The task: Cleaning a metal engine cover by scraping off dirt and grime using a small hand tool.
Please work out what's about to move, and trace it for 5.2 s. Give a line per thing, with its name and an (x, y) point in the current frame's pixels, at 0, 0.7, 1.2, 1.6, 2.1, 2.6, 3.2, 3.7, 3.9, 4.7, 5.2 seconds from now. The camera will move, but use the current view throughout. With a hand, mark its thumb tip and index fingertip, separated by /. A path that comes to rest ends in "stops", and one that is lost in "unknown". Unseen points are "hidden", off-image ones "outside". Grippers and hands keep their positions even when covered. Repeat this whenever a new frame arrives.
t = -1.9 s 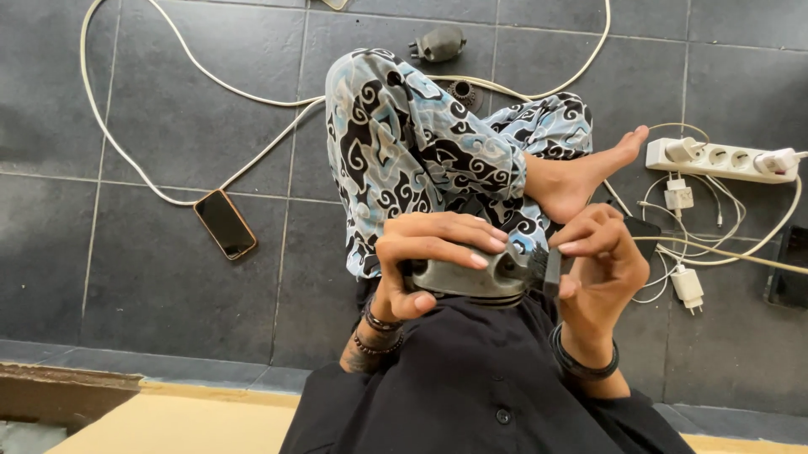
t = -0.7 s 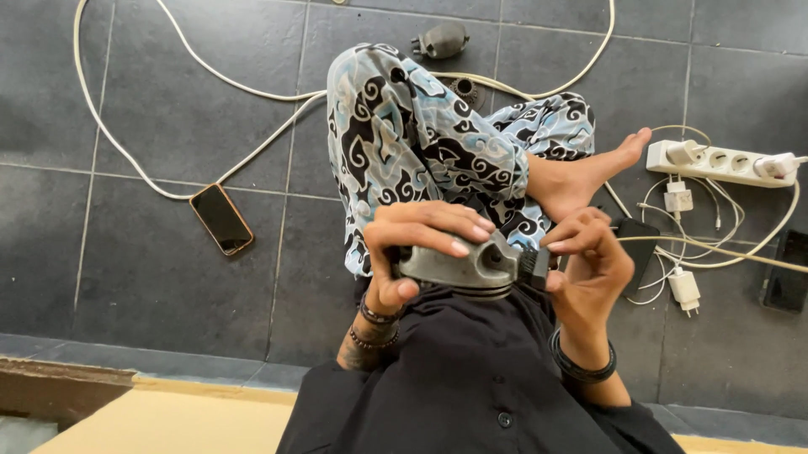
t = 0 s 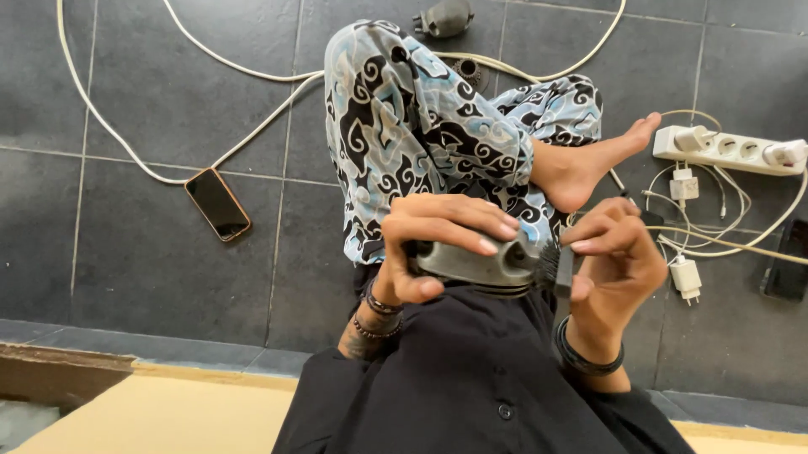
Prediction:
gray metal engine cover: (477, 260) (478, 278) (471, 271) (450, 261) (458, 259) (460, 216) (445, 128) (516, 125) (525, 111) (454, 88) (450, 99)
small black brush: (562, 271) (540, 246) (545, 252) (533, 254) (547, 250) (554, 222) (552, 180) (599, 170) (606, 156) (484, 162) (498, 159)
left hand: (442, 283)/(495, 251) (416, 301)/(481, 270) (401, 276)/(470, 251) (365, 265)/(443, 240) (364, 268)/(454, 236) (383, 186)/(451, 165) (393, 117)/(434, 107) (480, 106)/(504, 107) (491, 100)/(515, 94) (412, 69)/(455, 50) (411, 80)/(452, 56)
right hand: (572, 287)/(583, 254) (542, 257)/(551, 232) (562, 265)/(552, 238) (548, 262)/(537, 245) (576, 256)/(553, 238) (570, 213)/(560, 206) (564, 174)/(571, 159) (606, 151)/(614, 140) (613, 138)/(620, 127) (485, 165)/(495, 151) (482, 170)/(485, 128)

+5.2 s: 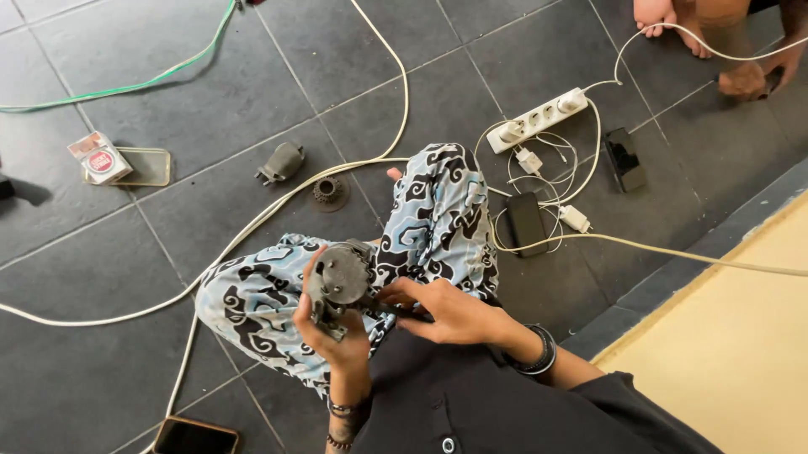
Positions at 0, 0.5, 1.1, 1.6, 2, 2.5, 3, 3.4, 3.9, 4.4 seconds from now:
gray metal engine cover: (338, 284) (386, 269) (374, 271) (376, 267) (363, 270) (377, 259) (368, 256) (348, 254) (345, 254) (347, 260)
small black brush: (401, 309) (420, 297) (427, 313) (427, 314) (439, 305) (437, 300) (434, 297) (417, 292) (422, 278) (411, 276)
left hand: (303, 299)/(317, 249) (359, 285)/(367, 242) (336, 292)/(352, 240) (339, 282)/(360, 231) (318, 281)/(341, 232) (333, 268)/(360, 226) (319, 270)/(343, 227) (308, 272)/(323, 234) (314, 264)/(323, 233) (317, 268)/(326, 238)
right hand: (397, 325)/(378, 293) (411, 301)/(405, 296) (407, 300)/(403, 308) (404, 294)/(397, 297) (416, 285)/(408, 292) (411, 280)/(396, 285) (412, 279)/(399, 288) (413, 268)/(389, 280) (438, 279)/(411, 270) (439, 285)/(422, 270)

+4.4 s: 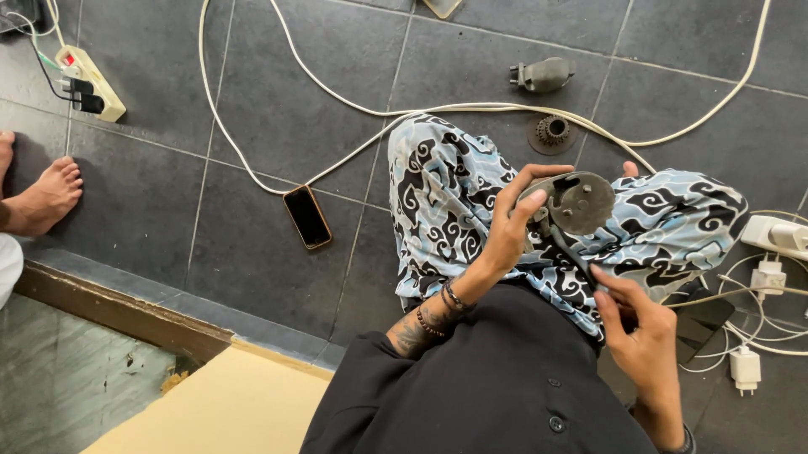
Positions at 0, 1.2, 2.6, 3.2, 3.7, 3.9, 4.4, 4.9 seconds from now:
gray metal engine cover: (569, 206) (566, 201) (561, 201) (570, 210) (577, 218) (574, 218) (587, 225) (577, 217)
small black brush: (581, 266) (575, 262) (591, 264) (602, 267) (617, 270) (625, 277) (620, 279) (617, 265)
left hand: (543, 189)/(568, 172) (539, 185)/(567, 165) (529, 191)/(556, 179) (535, 195)/(569, 186) (543, 196)/(583, 192) (537, 192)/(578, 192) (558, 195)/(594, 194) (538, 190)/(582, 190)
right hand: (599, 296)/(596, 272) (588, 291)/(590, 270) (616, 281)/(604, 267) (629, 286)/(615, 270) (644, 300)/(635, 276) (656, 308)/(644, 282) (636, 299)/(630, 278) (636, 282)/(631, 261)

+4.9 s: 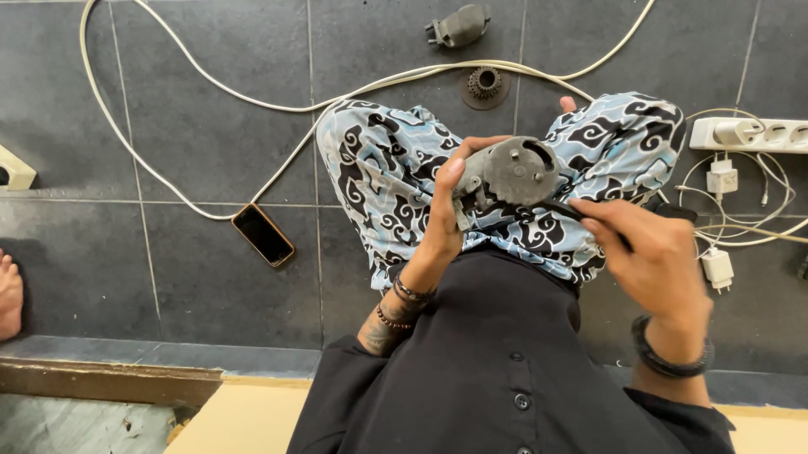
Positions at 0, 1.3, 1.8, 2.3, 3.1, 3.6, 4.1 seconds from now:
gray metal engine cover: (509, 175) (470, 149) (461, 144) (492, 165) (493, 165) (492, 155) (477, 146)
small black brush: (566, 211) (505, 217) (526, 203) (528, 225) (527, 225) (514, 224) (502, 207)
left hand: (461, 158)/(509, 145) (424, 152)/(456, 111) (411, 146)/(451, 109) (466, 174)/(490, 118) (454, 180)/(488, 117) (442, 163)/(486, 111) (434, 154)/(467, 101)
right hand: (587, 223)/(578, 203) (528, 231)/(517, 225) (567, 219)/(548, 217) (547, 225)/(525, 225) (549, 232)/(530, 226) (534, 231)/(516, 227) (521, 212)/(505, 208)

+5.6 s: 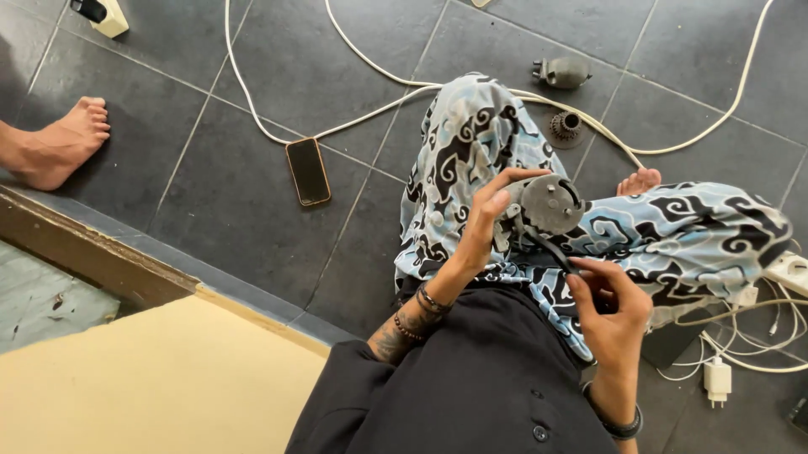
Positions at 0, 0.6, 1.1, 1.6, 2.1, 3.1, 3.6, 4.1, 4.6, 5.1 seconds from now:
gray metal engine cover: (540, 209) (528, 224) (518, 221) (500, 218) (505, 215) (523, 222) (528, 223) (541, 230) (533, 228) (543, 229)
small black brush: (559, 256) (545, 270) (534, 269) (521, 263) (522, 258) (530, 264) (534, 264) (527, 267) (523, 266) (531, 266)
left hand: (501, 189)/(544, 170) (485, 206)/(539, 182) (479, 206)/(529, 184) (462, 205)/(504, 183) (470, 198)/(515, 182) (498, 212)/(529, 192) (501, 211)/(531, 193) (518, 217)/(548, 201) (512, 219)/(538, 197) (523, 225)/(550, 198)
right hand: (570, 273)/(576, 259) (554, 290)/(559, 273) (547, 285)/(545, 274) (534, 279)/(532, 267) (539, 276)/(538, 267) (542, 280)/(534, 275) (542, 287)/(535, 290) (535, 288)/(534, 287) (532, 285)/(528, 288) (539, 279)/(530, 286)

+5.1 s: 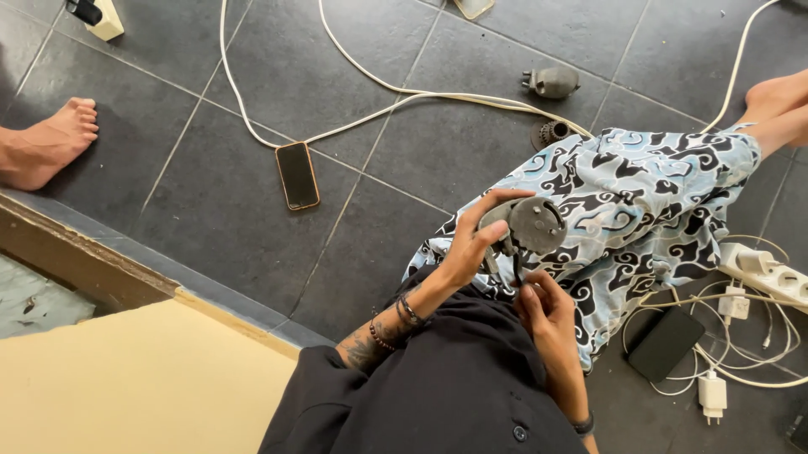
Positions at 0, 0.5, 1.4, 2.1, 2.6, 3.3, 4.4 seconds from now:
gray metal engine cover: (525, 227) (537, 232) (544, 226) (534, 219) (515, 214) (520, 226) (529, 228)
small black brush: (516, 270) (521, 272) (528, 272) (520, 280) (548, 271) (532, 275) (549, 287)
left hand: (505, 222)/(533, 197) (516, 222)/(546, 202) (514, 211)/(551, 188) (506, 204)/(539, 184) (487, 199)/(516, 196) (505, 217)/(519, 194) (509, 211)/(533, 203)
right hand: (524, 284)/(515, 291) (528, 288)/(525, 294) (535, 290)/(522, 288) (525, 295)/(510, 304) (563, 297)/(544, 304) (543, 292)/(537, 281) (553, 303)/(570, 291)

